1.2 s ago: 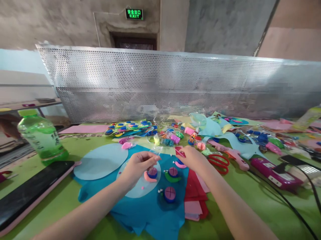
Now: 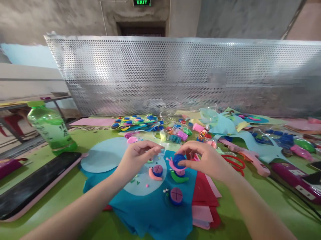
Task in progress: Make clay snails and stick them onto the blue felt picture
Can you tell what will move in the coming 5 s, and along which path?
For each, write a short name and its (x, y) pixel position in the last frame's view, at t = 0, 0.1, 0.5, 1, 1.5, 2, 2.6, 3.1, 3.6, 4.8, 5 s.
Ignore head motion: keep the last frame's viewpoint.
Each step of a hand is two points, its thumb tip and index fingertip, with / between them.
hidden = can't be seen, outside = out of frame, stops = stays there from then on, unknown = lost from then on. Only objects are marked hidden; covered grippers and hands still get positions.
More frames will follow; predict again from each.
left hand: (161, 148)/(161, 151) (161, 149)/(163, 151) (163, 153)/(164, 154) (164, 155)/(165, 156) (165, 155)/(166, 157) (166, 158)/(168, 158) (166, 159)/(168, 160) (167, 160)/(170, 146) (166, 161)/(170, 147) (168, 159)/(169, 153) (169, 161)/(169, 153)
right hand: (178, 162)/(177, 156) (178, 163)/(177, 158) (178, 163)/(177, 157) (178, 164)/(177, 158) (177, 166)/(176, 159) (176, 168)/(174, 159) (176, 168)/(174, 160) (176, 168)/(174, 159) (177, 168)/(174, 160) stops

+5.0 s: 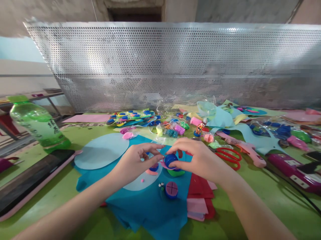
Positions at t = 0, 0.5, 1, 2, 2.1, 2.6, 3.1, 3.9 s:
pink clay snail with blue shell: (171, 162) (170, 163) (170, 162) (171, 159) (172, 159) (172, 159) (171, 159) (173, 155)
left hand: (163, 156)/(164, 147) (164, 159)/(165, 150) (163, 156)/(163, 148) (162, 156)/(162, 146) (163, 156)/(163, 147) (161, 152)/(163, 144) (159, 147)/(163, 146) (159, 150)/(159, 140)
right hand: (170, 164)/(168, 157) (169, 166)/(166, 157) (170, 165)/(167, 157) (172, 159)/(170, 153) (173, 159)/(170, 153) (173, 158)/(171, 152) (172, 159)/(169, 153) (173, 154)/(172, 147)

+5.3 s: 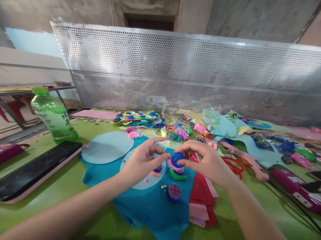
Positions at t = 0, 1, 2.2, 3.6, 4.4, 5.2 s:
pink clay snail with blue shell: (177, 161) (177, 158) (188, 172) (179, 163) (181, 158) (180, 159)
left hand: (170, 154)/(166, 140) (171, 158)/(161, 136) (173, 183)/(162, 130) (171, 156)/(162, 134) (171, 156)/(160, 136) (166, 149)/(156, 133)
right hand: (178, 161)/(176, 155) (177, 158)/(176, 151) (189, 177)/(186, 161) (178, 163)/(176, 155) (179, 155)/(177, 151) (179, 156)/(177, 151)

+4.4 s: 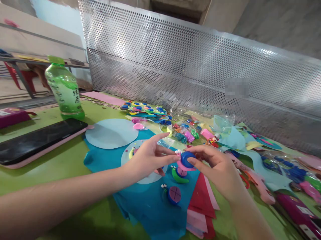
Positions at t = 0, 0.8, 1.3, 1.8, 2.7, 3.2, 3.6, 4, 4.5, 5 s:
left hand: (180, 157)/(169, 133) (175, 148)/(165, 129) (177, 150)/(167, 132) (173, 141)/(172, 140) (173, 147)/(169, 132) (170, 144)/(168, 131) (167, 136)/(165, 125) (163, 137)/(168, 128) (164, 143)/(171, 133) (164, 139)/(170, 130)
right hand: (188, 157)/(186, 152) (188, 159)/(186, 153) (188, 160)/(185, 153) (189, 159)/(185, 149) (190, 153)/(190, 153) (187, 155)/(188, 158) (206, 149)/(201, 150) (206, 150)/(199, 145) (192, 151)/(181, 150) (185, 151)/(181, 151)

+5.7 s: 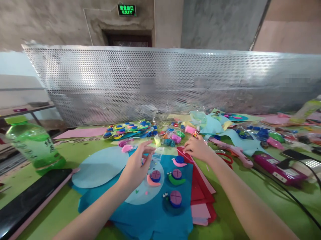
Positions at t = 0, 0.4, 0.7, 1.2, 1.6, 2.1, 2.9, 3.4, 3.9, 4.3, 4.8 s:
pink clay snail with blue shell: (180, 161) (180, 161) (180, 161) (180, 161) (180, 161) (180, 161) (180, 161) (180, 161) (181, 164) (178, 174) (177, 165)
left hand: (152, 153)/(153, 143) (153, 154)/(154, 145) (158, 162)/(161, 150) (162, 169)/(164, 168) (165, 169)/(166, 173) (169, 162)/(168, 164) (171, 171)/(167, 171) (170, 171)/(169, 170) (170, 171)/(170, 179) (171, 173)/(171, 178) (172, 173)/(171, 170)
right hand: (186, 150)/(184, 154) (185, 150)/(184, 156) (177, 147)/(176, 149) (163, 167)/(165, 168) (167, 164)/(168, 170) (167, 161)/(165, 158) (165, 165)/(165, 166) (167, 162)/(167, 157) (168, 161)/(167, 164) (166, 169)/(165, 171) (167, 163)/(163, 159)

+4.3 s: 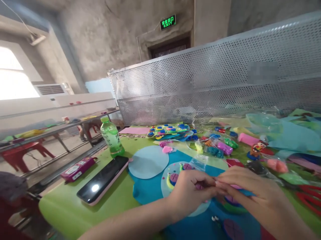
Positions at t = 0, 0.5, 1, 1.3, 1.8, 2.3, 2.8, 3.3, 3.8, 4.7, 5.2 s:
pink clay snail with blue shell: (235, 195) (234, 182) (236, 181) (238, 185) (232, 178) (231, 179) (229, 180) (228, 185) (230, 187) (228, 184) (230, 189)
left hand: (227, 192)/(225, 197) (228, 192)/(225, 187) (228, 189)/(231, 193) (228, 190)/(234, 197) (225, 183)/(233, 192) (211, 167)/(224, 179) (208, 165)/(214, 175) (218, 182)/(223, 191) (220, 183)/(230, 191) (222, 189)/(234, 196) (226, 198)/(236, 208)
right hand: (219, 183)/(217, 186) (219, 177)/(213, 169) (225, 173)/(218, 173) (219, 182)/(212, 178) (223, 176)/(215, 170) (222, 173)/(213, 164) (215, 178)/(205, 157) (225, 182)/(219, 184) (224, 184)/(216, 177) (224, 182)/(214, 175) (223, 191)/(216, 186)

